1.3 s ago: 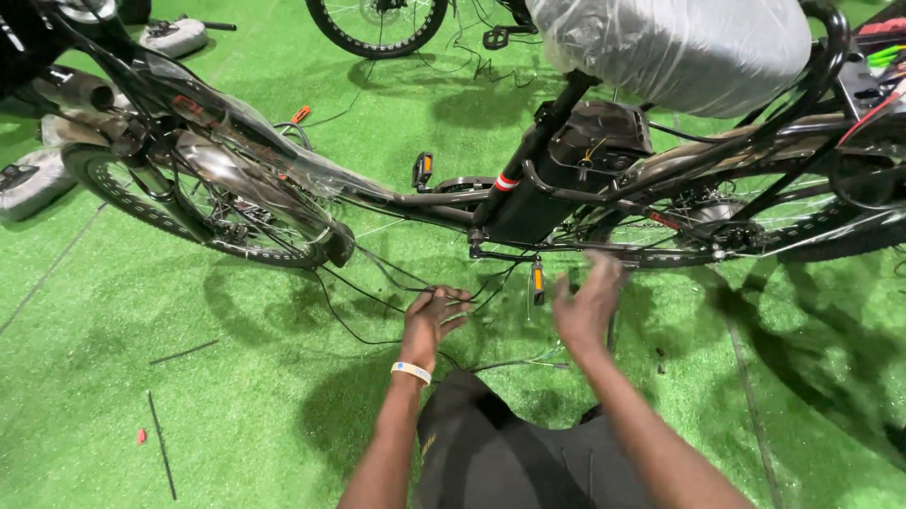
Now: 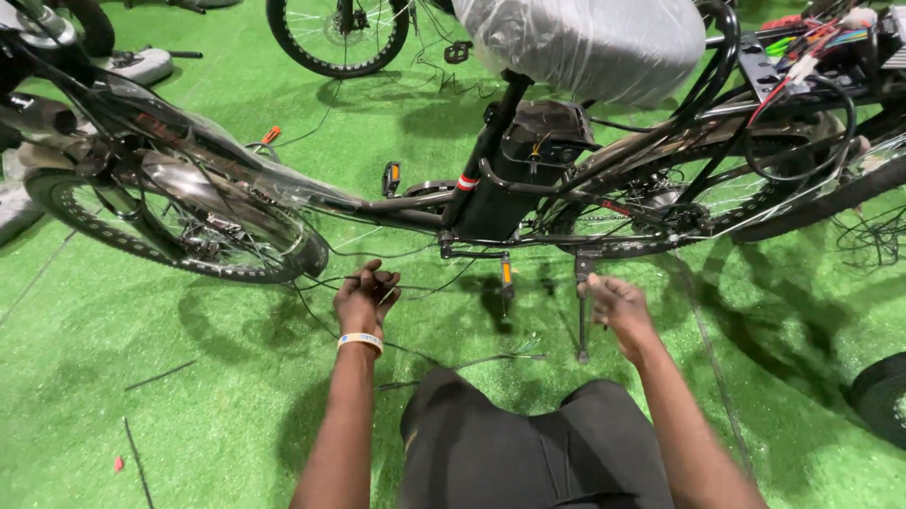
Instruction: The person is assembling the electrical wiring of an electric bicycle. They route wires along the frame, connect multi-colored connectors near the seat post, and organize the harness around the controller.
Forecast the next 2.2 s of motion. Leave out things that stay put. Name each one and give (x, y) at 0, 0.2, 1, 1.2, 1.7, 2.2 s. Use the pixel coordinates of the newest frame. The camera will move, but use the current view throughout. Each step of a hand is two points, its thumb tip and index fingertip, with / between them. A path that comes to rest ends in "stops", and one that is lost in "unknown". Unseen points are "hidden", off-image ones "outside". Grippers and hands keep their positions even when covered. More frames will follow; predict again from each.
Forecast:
thin black cable: (460, 283) (457, 291) (421, 289) (410, 268) (397, 278) (411, 290)
black cable with colored wire ends: (396, 348) (396, 348) (396, 348) (337, 269) (402, 279) (411, 304)
left hand: (363, 270)/(376, 262) (358, 287)/(362, 281) (321, 263)/(301, 253) (342, 282)/(330, 271) (416, 272)/(435, 275) (419, 286)/(435, 289)
right hand: (594, 277)/(588, 288) (610, 271)/(608, 280) (550, 284)/(550, 287) (506, 284)/(506, 284) (476, 288)/(468, 272) (466, 330)/(465, 324)

